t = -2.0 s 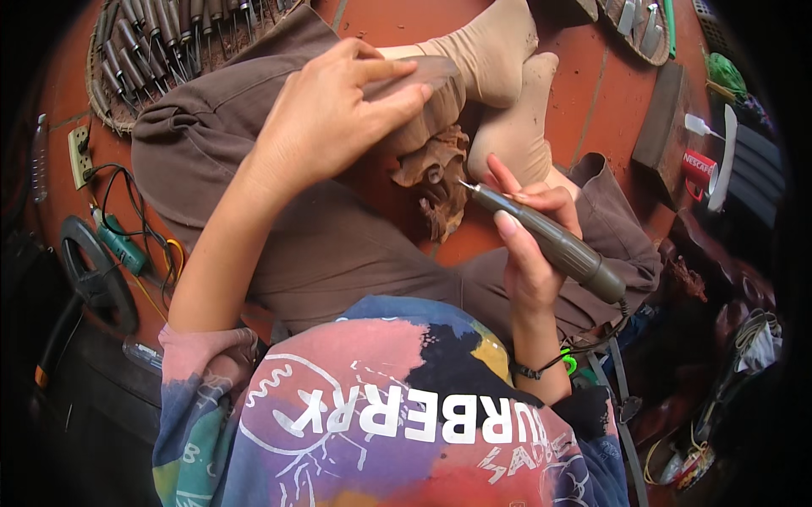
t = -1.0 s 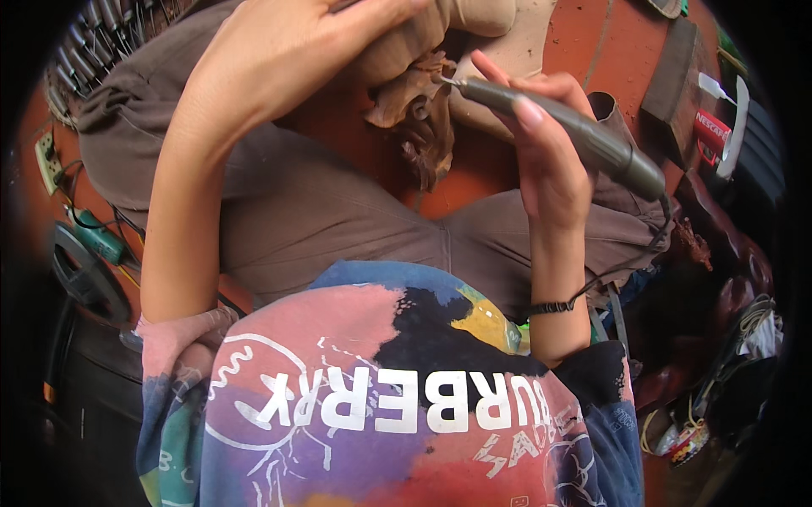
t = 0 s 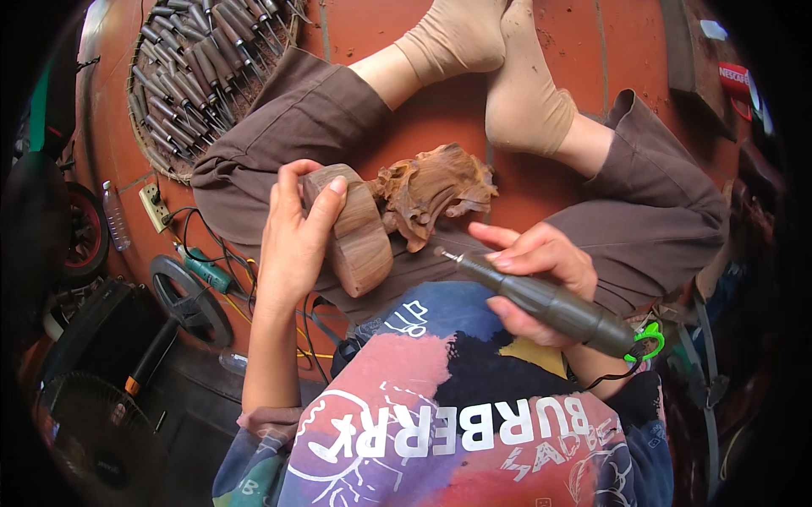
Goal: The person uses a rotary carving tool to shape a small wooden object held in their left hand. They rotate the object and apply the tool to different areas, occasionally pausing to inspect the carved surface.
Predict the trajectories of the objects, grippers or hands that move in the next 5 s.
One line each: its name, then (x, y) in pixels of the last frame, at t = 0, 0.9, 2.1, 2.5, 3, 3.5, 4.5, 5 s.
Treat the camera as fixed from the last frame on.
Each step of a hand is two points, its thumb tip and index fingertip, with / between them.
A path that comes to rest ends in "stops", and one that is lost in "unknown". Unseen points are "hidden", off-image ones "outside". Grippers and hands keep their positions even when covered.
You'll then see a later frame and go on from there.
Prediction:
carved wooden figurine with thick base: (391, 210) (383, 156) (417, 136) (431, 157) (429, 150) (424, 140) (427, 124) (423, 130)
dark grey corded rotary carving tool: (546, 304) (521, 136) (536, 105) (529, 88) (504, 107) (526, 89) (521, 98) (526, 115)
left hand: (335, 184)/(317, 173) (382, 188)/(343, 99) (427, 148)/(401, 66) (424, 149)/(420, 72) (428, 148)/(410, 65) (423, 141)/(402, 67) (407, 147)/(391, 70) (416, 161)/(398, 80)
right hand: (486, 298)/(500, 271) (480, 149)/(479, 127) (480, 115)/(484, 100) (458, 114)/(468, 96) (439, 120)/(453, 104) (463, 110)/(468, 98) (456, 123)/(467, 109) (461, 136)/(473, 121)

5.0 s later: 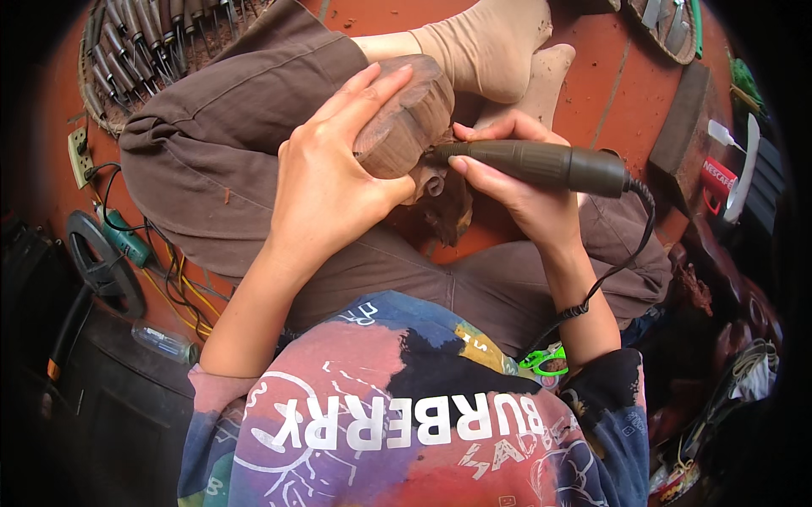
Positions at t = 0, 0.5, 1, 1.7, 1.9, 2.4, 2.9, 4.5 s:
carved wooden figurine with thick base: (417, 142) (416, 142) (406, 149) (402, 142) (399, 142) (395, 144) (398, 141) (422, 165)
dark grey corded rotary carving tool: (533, 164) (521, 165) (529, 152) (513, 141) (512, 142) (512, 145) (511, 140) (564, 222)
left hand: (397, 172)/(409, 76) (393, 166)/(405, 73) (370, 165)/(394, 68) (386, 166)/(396, 65) (373, 163)/(395, 66) (401, 174)/(403, 56) (362, 160)/(382, 67) (398, 202)/(406, 101)
right hand: (457, 161)/(473, 148) (451, 160)/(467, 145) (452, 149)/(465, 131) (443, 151)/(455, 131) (442, 151)/(455, 133) (446, 149)/(461, 135) (449, 143)/(465, 129) (498, 209)/(519, 200)

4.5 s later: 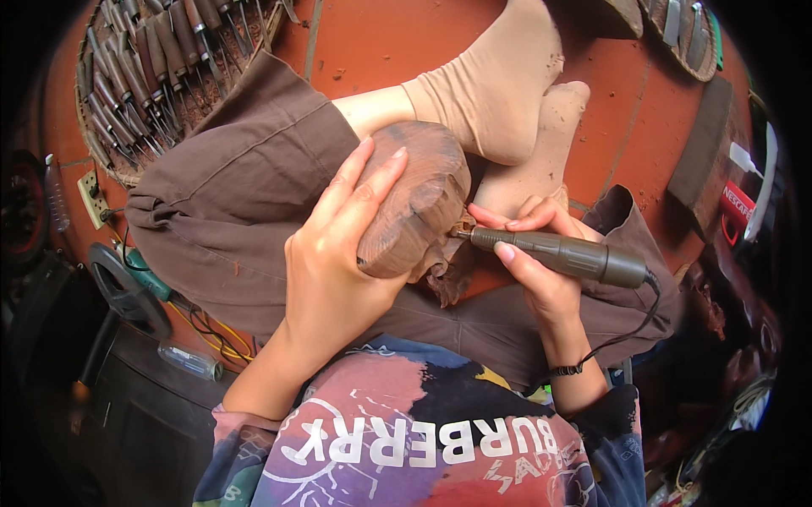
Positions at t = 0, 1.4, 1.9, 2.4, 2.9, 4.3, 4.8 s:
dark grey corded rotary carving tool: (558, 253) (572, 269) (565, 268) (562, 256) (560, 261) (548, 256) (549, 260)
left hand: (406, 244)/(406, 155) (428, 259)/(426, 166) (427, 259)/(425, 166) (424, 258)/(422, 167) (422, 264)/(419, 173) (414, 257)/(413, 168) (414, 258)/(413, 169)
right hand: (497, 245)/(517, 234) (508, 264)/(521, 253) (500, 265)/(515, 250) (503, 258)/(511, 247) (500, 273)/(510, 251) (492, 269)/(498, 243) (486, 264)/(493, 243)

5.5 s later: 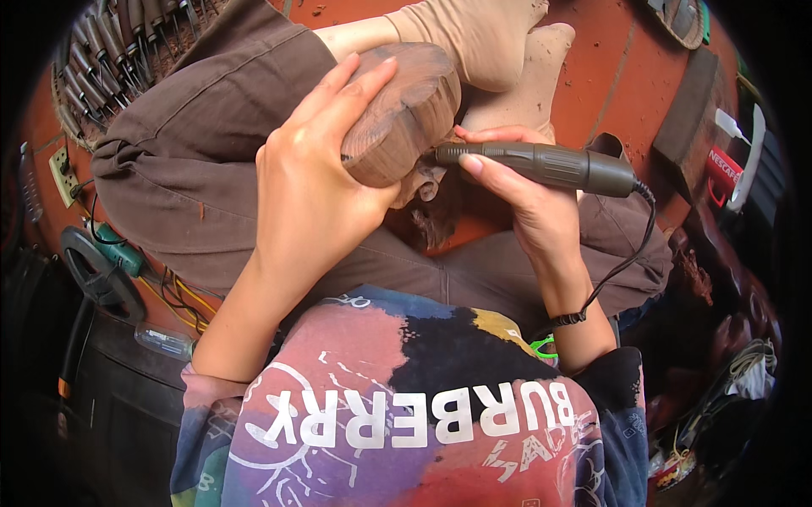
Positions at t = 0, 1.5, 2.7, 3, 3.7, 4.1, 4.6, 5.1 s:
carved wooden figurine with thick base: (412, 137) (398, 130) (386, 118) (387, 116) (373, 112) (373, 109) (372, 113) (374, 107)
dark grey corded rotary carving tool: (538, 165) (516, 119) (493, 92) (494, 94) (471, 98) (471, 94) (483, 96) (490, 97)
left hand: (385, 160)/(395, 70) (433, 137)/(426, 33) (349, 130)/(366, 36) (347, 127)/(360, 38) (344, 132)/(350, 47) (340, 125)/(348, 42) (361, 128)/(353, 45) (352, 127)/(352, 44)
right hand: (465, 166)/(468, 140) (445, 127)/(462, 99) (447, 106)/(445, 84) (436, 117)/(437, 93) (417, 112)/(422, 95) (420, 109)/(425, 91) (432, 104)/(439, 92) (433, 104)/(446, 94)

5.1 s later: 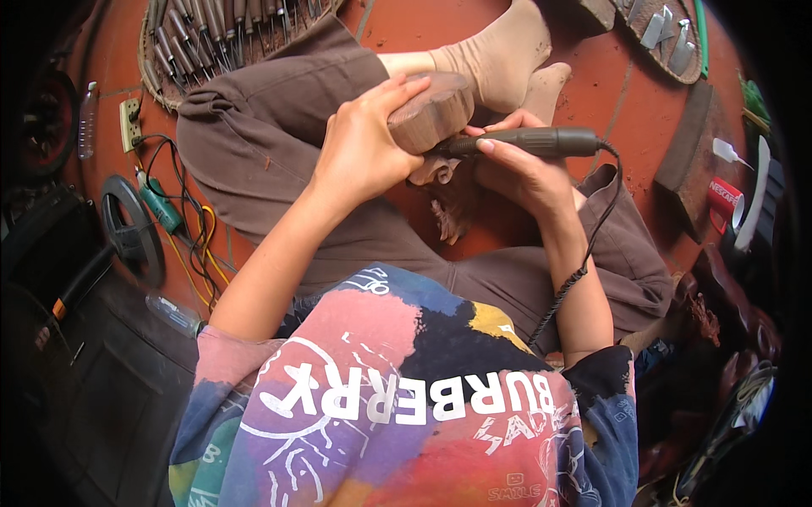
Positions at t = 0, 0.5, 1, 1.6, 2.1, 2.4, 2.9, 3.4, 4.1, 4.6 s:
carved wooden figurine with thick base: (435, 134) (433, 144) (425, 152) (408, 141) (408, 141) (408, 141) (417, 157) (440, 153) (434, 141) (429, 134)
dark grey corded rotary carving tool: (527, 142) (512, 141) (566, 154) (568, 150) (567, 149) (581, 151) (584, 164) (577, 248) (548, 212) (539, 192)
left hand: (412, 151)/(424, 82) (402, 153)/(415, 85) (371, 160)/(375, 91) unknown
right hand: (481, 142)/(492, 136) (460, 141)/(470, 136) (524, 144)/(538, 138) (536, 138)/(545, 131) (538, 139)/(545, 131) (555, 137)/(556, 128) (571, 151)/(555, 133) (549, 241)/(552, 196) (504, 206)/(526, 191) (489, 182)/(516, 177)

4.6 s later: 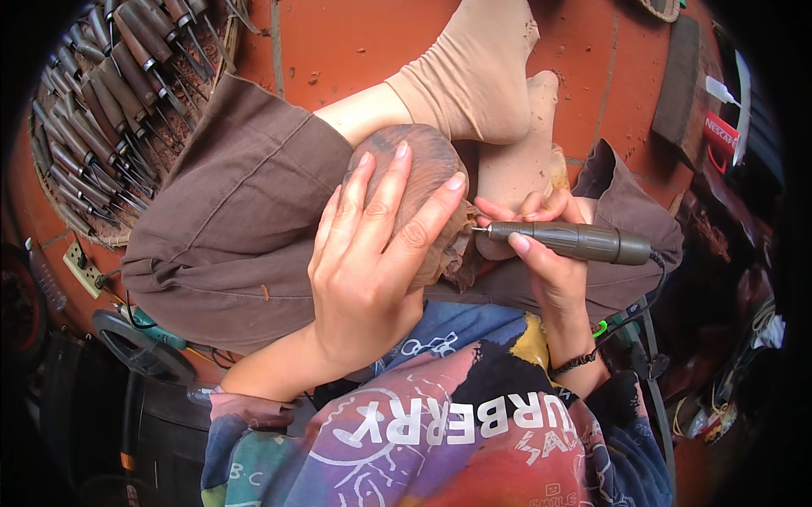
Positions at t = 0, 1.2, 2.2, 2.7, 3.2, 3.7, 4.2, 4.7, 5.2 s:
dark grey corded rotary carving tool: (567, 241) (562, 235) (558, 236) (549, 248) (552, 210) (544, 202) (549, 191) stops
right hand: (509, 240)/(537, 223) (495, 233)/(525, 227) (493, 236)/(524, 232) (480, 245)/(506, 236) (483, 231)/(501, 211) (470, 221)/(483, 196) (474, 217)/(490, 196) (477, 218)/(498, 199) (478, 212)/(493, 191)

